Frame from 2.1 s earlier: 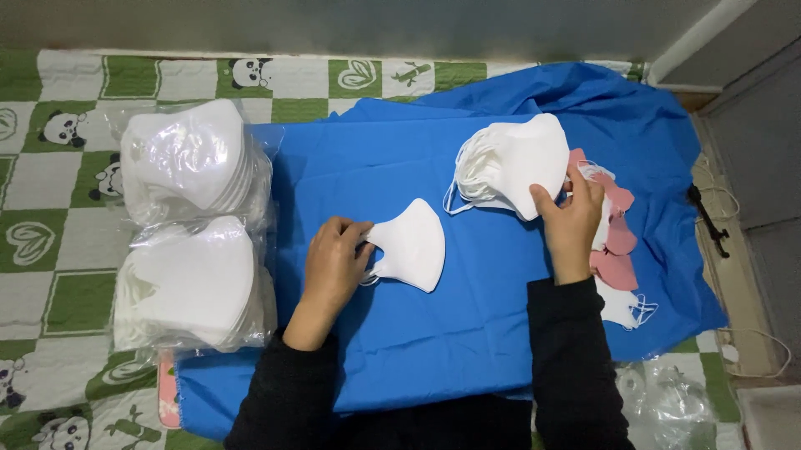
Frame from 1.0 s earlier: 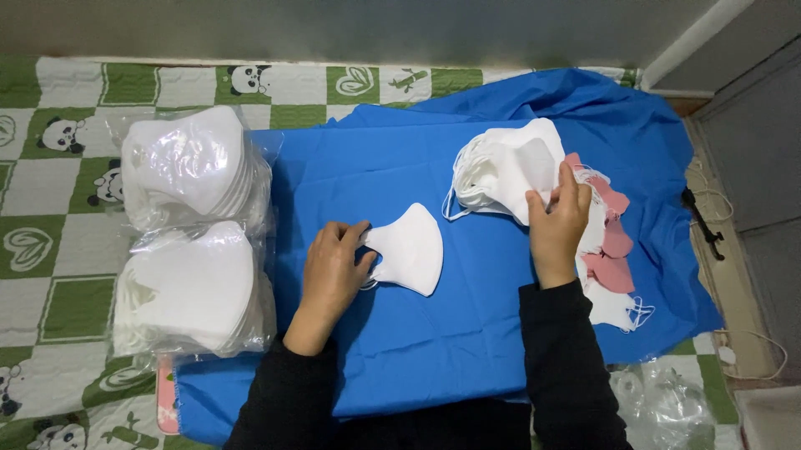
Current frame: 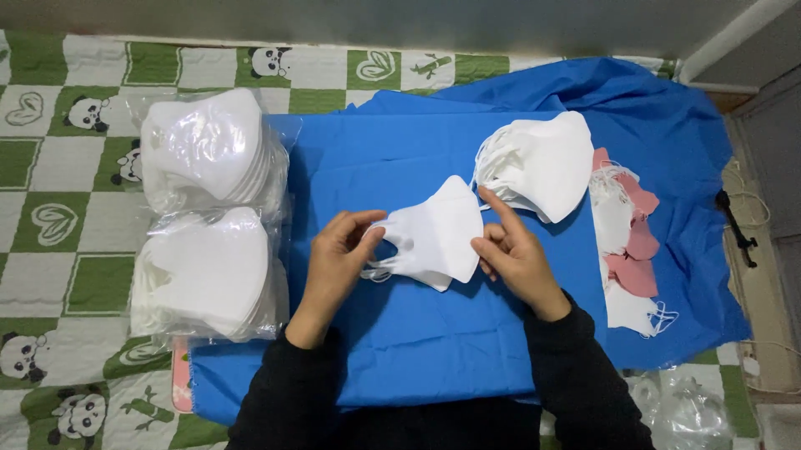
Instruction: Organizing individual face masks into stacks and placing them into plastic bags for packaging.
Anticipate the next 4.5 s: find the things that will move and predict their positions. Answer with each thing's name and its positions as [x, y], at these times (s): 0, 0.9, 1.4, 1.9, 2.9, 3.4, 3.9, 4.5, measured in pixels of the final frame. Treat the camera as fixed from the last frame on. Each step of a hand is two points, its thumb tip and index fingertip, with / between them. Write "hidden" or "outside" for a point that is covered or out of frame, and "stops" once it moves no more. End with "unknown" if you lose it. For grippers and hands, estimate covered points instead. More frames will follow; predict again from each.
white face mask: [438, 231] [422, 243] [425, 243] [425, 243] [425, 243] [425, 243] [425, 243] hidden
white face mask: [553, 162] [553, 162] [553, 162] [553, 162] [551, 163] [550, 163] [557, 165] [446, 225]
left hand: [388, 234]/[387, 218] [393, 252]/[391, 222] [396, 246]/[383, 207] [400, 235]/[381, 205] [402, 240]/[383, 209] [401, 242]/[383, 210] [401, 241]/[384, 209] [401, 242]/[393, 198]
right hand: [476, 241]/[482, 189] [452, 256]/[441, 223] [563, 192]/[598, 167] [552, 193]/[596, 162] [551, 194]/[586, 166] [549, 193]/[587, 165] [568, 192]/[582, 182] [483, 239]/[490, 190]

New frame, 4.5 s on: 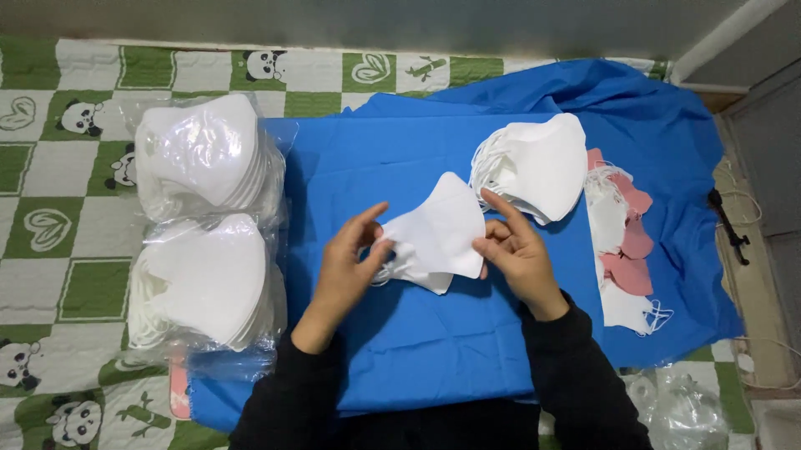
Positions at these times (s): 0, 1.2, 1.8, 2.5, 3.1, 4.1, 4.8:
white face mask: [439, 230] [418, 246] [421, 248] [421, 248] [421, 248] hidden hidden
white face mask: [548, 164] [548, 164] [548, 164] [541, 165] [549, 173] [427, 240] [418, 246]
left hand: [394, 247]/[386, 203] [379, 253]/[380, 232] [377, 253]/[393, 226] [385, 257]/[392, 225] [386, 248]/[386, 218] [378, 250]/[382, 226] [368, 252]/[374, 231]
right hand: [477, 243]/[483, 194] [448, 264]/[447, 219] [494, 228]/[503, 191] [540, 198]/[584, 167] [560, 207]/[599, 165] [452, 259]/[449, 220] [443, 266]/[440, 221]

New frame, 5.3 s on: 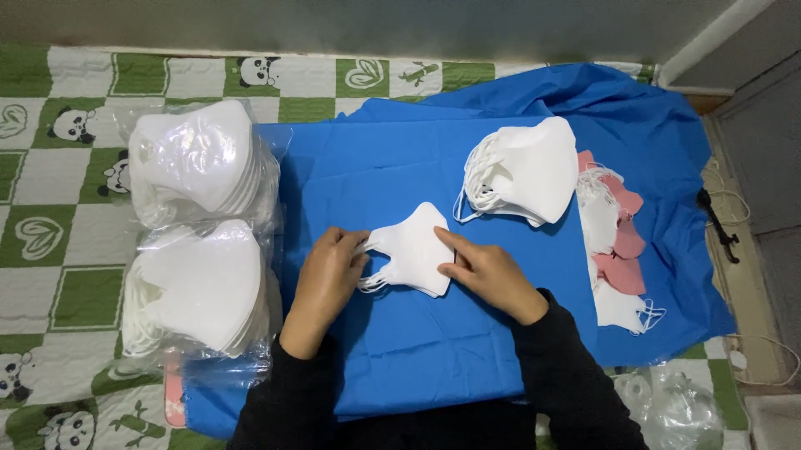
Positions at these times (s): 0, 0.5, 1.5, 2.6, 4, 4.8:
white face mask: [541, 167] [541, 167] [536, 170] [545, 193] [412, 250] [416, 247]
left hand: [364, 260]/[368, 235] [377, 250]/[365, 217] [379, 250]/[369, 220] [400, 251]/[381, 203] [355, 254]/[364, 238] [380, 251]/[361, 216]
right hand: [446, 265]/[440, 225] [546, 199]/[589, 169] [542, 198]/[572, 166] [586, 202]/[583, 195] [450, 254]/[433, 231] [534, 197]/[574, 166]

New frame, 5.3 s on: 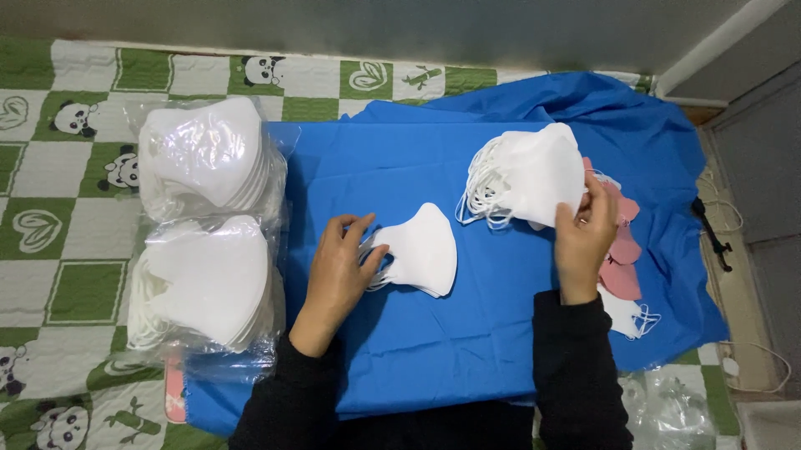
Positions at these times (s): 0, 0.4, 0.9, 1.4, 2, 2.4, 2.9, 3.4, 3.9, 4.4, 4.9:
white face mask: [547, 175] [500, 231] [451, 235] [420, 247] [421, 249] [421, 249] [424, 249] [424, 249] [424, 249] hidden hidden
white face mask: hidden [544, 172] [544, 172] [544, 172] [544, 172] [544, 172] [544, 172] [540, 178] [520, 222] [438, 236] [423, 249]
left hand: [386, 249]/[370, 217] [425, 267]/[397, 203] [402, 262]/[403, 217] [370, 250]/[377, 234] [368, 249]/[369, 234] [370, 255]/[369, 237] [386, 255]/[375, 221] [391, 250]/[381, 218] [407, 257]/[393, 214] [387, 256]/[389, 226] [369, 255]/[377, 235]
right hand: [562, 206]/[587, 176] [540, 227]/[559, 195] [485, 243]/[496, 209] [449, 257]/[438, 237] [452, 264]/[444, 234] [451, 262]/[445, 230] [543, 203]/[579, 176] [543, 204]/[577, 169] [559, 220]/[565, 212] [477, 244]/[483, 210] [449, 254]/[446, 219]

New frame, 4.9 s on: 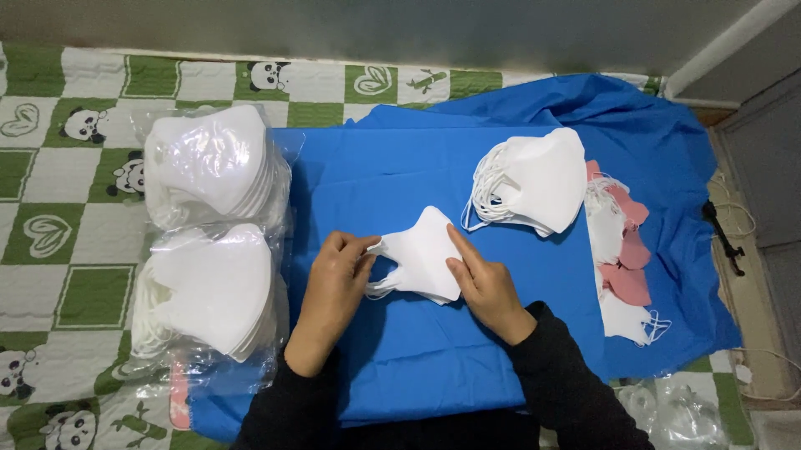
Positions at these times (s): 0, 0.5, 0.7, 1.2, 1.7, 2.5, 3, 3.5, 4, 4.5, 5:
white face mask: [548, 179] [548, 179] [548, 179] [548, 179] [545, 179] [499, 232] [433, 249] [426, 256] stops
left hand: [371, 261]/[378, 240] [375, 256]/[383, 239] [376, 256]/[380, 236] [384, 265]/[383, 219] [390, 259]/[386, 220] [422, 268]/[398, 211] [369, 258]/[380, 226] [376, 256]/[380, 235] [374, 259]/[382, 239] [380, 263]/[378, 230] [391, 257]/[389, 211]
right hand: [452, 259]/[448, 224] [450, 263]/[452, 229] [450, 262]/[454, 227] [554, 207]/[593, 182] [541, 213]/[580, 185] [530, 251]/[531, 220] [462, 255]/[456, 228] [452, 261]/[448, 230] [452, 260]/[448, 229] [500, 230]/[507, 205] [543, 208]/[588, 180]

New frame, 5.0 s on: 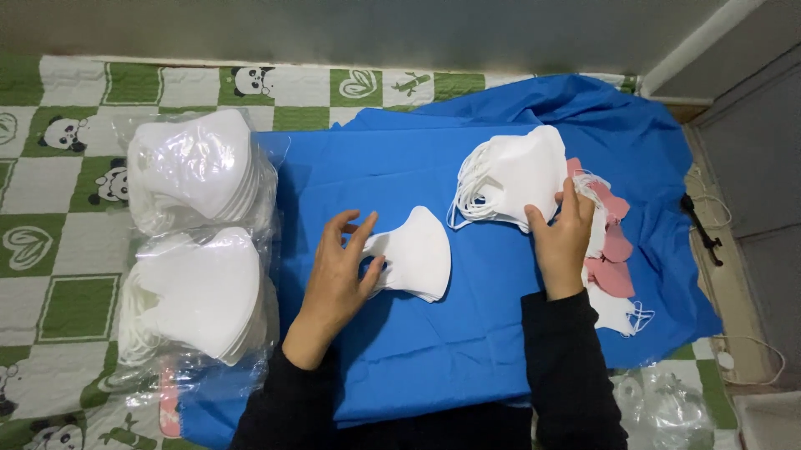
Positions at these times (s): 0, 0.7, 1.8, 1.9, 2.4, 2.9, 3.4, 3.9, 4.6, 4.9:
white face mask: [529, 175] [527, 177] [421, 246] [417, 249] [412, 253] [411, 253] [416, 249] stops
white face mask: hidden hidden [530, 176] [530, 176] [530, 176] [530, 176] [530, 176] [529, 178] [507, 207] [447, 249]
left hand: [380, 258]/[377, 212] [383, 261]/[382, 219] [372, 252]/[370, 229] [370, 254]/[371, 235] [361, 259]/[366, 241] [358, 259]/[369, 242] [380, 263]/[372, 220] [382, 261]/[374, 223] [390, 256]/[380, 216] [411, 285]/[391, 222]
right hand: [528, 206]/[570, 177] [536, 214]/[573, 172] [459, 247]/[453, 221] [455, 248]/[445, 226] [443, 257]/[435, 231] [442, 260]/[435, 232] [536, 205]/[568, 182] [531, 207]/[561, 184] [530, 221]/[553, 200] [488, 245]/[498, 213]

